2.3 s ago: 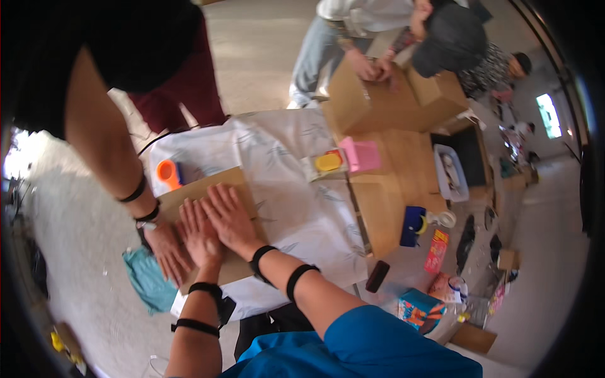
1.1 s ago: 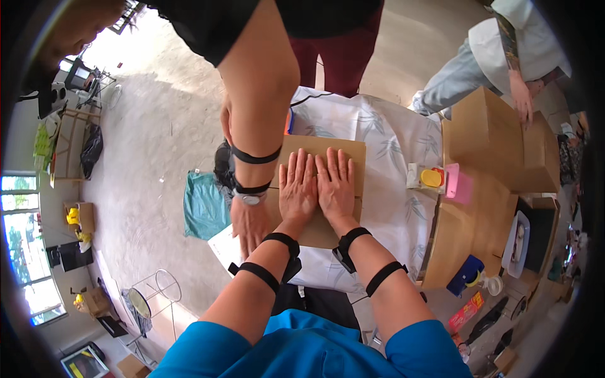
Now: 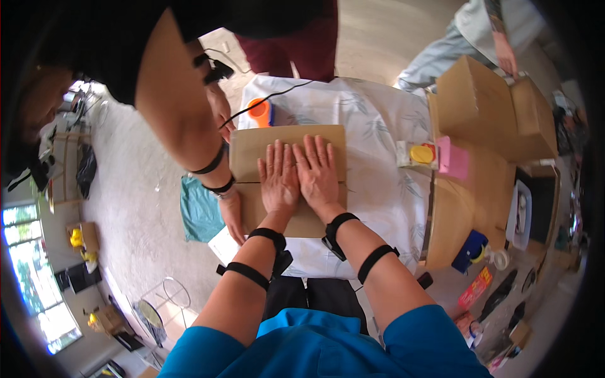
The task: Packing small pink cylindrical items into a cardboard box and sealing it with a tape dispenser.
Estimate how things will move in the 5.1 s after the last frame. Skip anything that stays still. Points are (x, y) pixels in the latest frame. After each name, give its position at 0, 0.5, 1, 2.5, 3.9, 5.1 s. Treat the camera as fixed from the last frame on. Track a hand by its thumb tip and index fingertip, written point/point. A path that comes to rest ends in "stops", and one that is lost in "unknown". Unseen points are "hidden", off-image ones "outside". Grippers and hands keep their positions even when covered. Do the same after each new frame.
left hand: (294, 167)/(287, 144) (299, 139)/(298, 119) (299, 130)/(297, 113) (311, 170)/(313, 146) (315, 176)/(317, 150) (298, 173)/(299, 149)
right hand: (299, 167)/(299, 145) (305, 166)/(307, 140) (327, 234)/(360, 229) (340, 222)/(326, 209) (296, 189)/(317, 171) (295, 191)/(303, 170)

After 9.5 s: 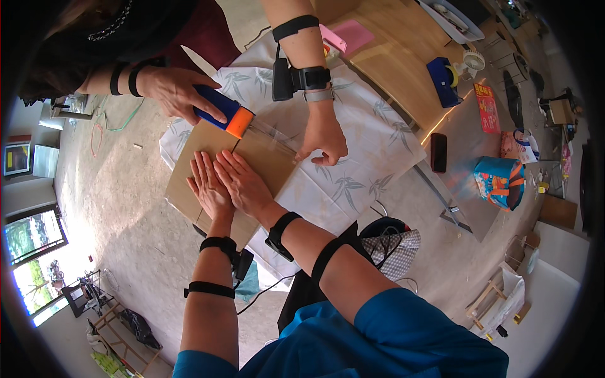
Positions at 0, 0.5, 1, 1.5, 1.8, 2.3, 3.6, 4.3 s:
right hand: (224, 184)/(218, 160) (260, 208)/(249, 188) (228, 176)/(222, 154) (228, 178)/(224, 157) (230, 178)/(225, 157) (239, 175)/(229, 154) stops

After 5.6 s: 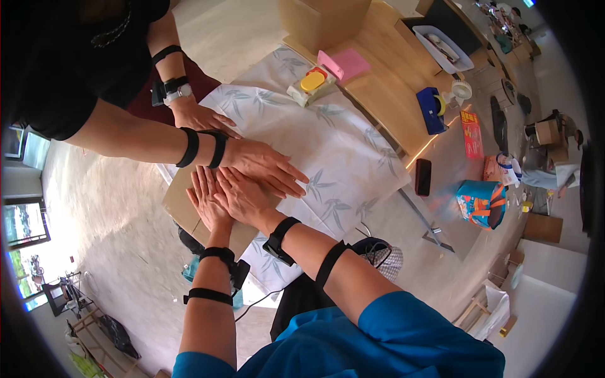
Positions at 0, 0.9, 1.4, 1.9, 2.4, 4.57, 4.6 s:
left hand: (223, 183)/(207, 166) (207, 183)/(194, 166) stops
right hand: (220, 197)/(218, 173) (300, 200)/(298, 187) (287, 234)/(282, 228) (295, 251)/(292, 250) (309, 259)/(306, 258) (269, 236)/(256, 223) (275, 236)/(262, 224)

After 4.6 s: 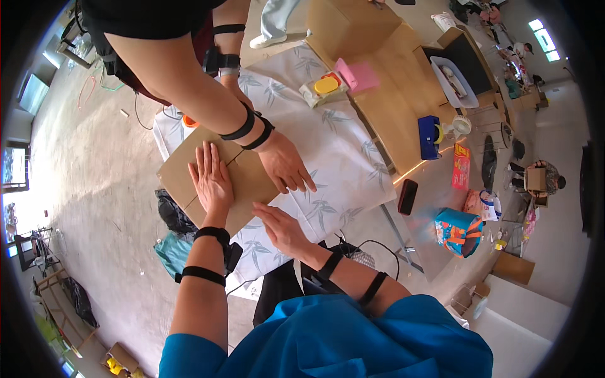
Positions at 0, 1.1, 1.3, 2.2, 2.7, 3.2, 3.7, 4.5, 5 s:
right hand: (266, 225)/(257, 211) (296, 246)/(292, 239) (297, 248)/(293, 241) (297, 244)/(295, 240) (301, 243)/(299, 240) (311, 166)/(305, 161) (286, 101)/(280, 112) (259, 115)/(266, 127) (267, 144)/(265, 127)

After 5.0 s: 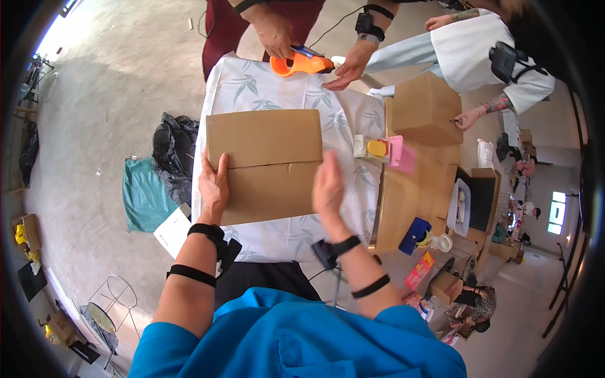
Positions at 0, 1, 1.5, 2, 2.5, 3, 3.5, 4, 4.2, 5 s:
left hand: (225, 155)/(204, 147) (209, 158)/(208, 156) (207, 152)/(208, 153) (209, 158)/(210, 156) stops
right hand: (319, 168)/(328, 153) (242, 197)/(258, 172) (225, 178)/(243, 155) (222, 185)/(242, 160) (219, 200)/(237, 173) (219, 202)/(237, 173) (218, 203)/(238, 172) stops

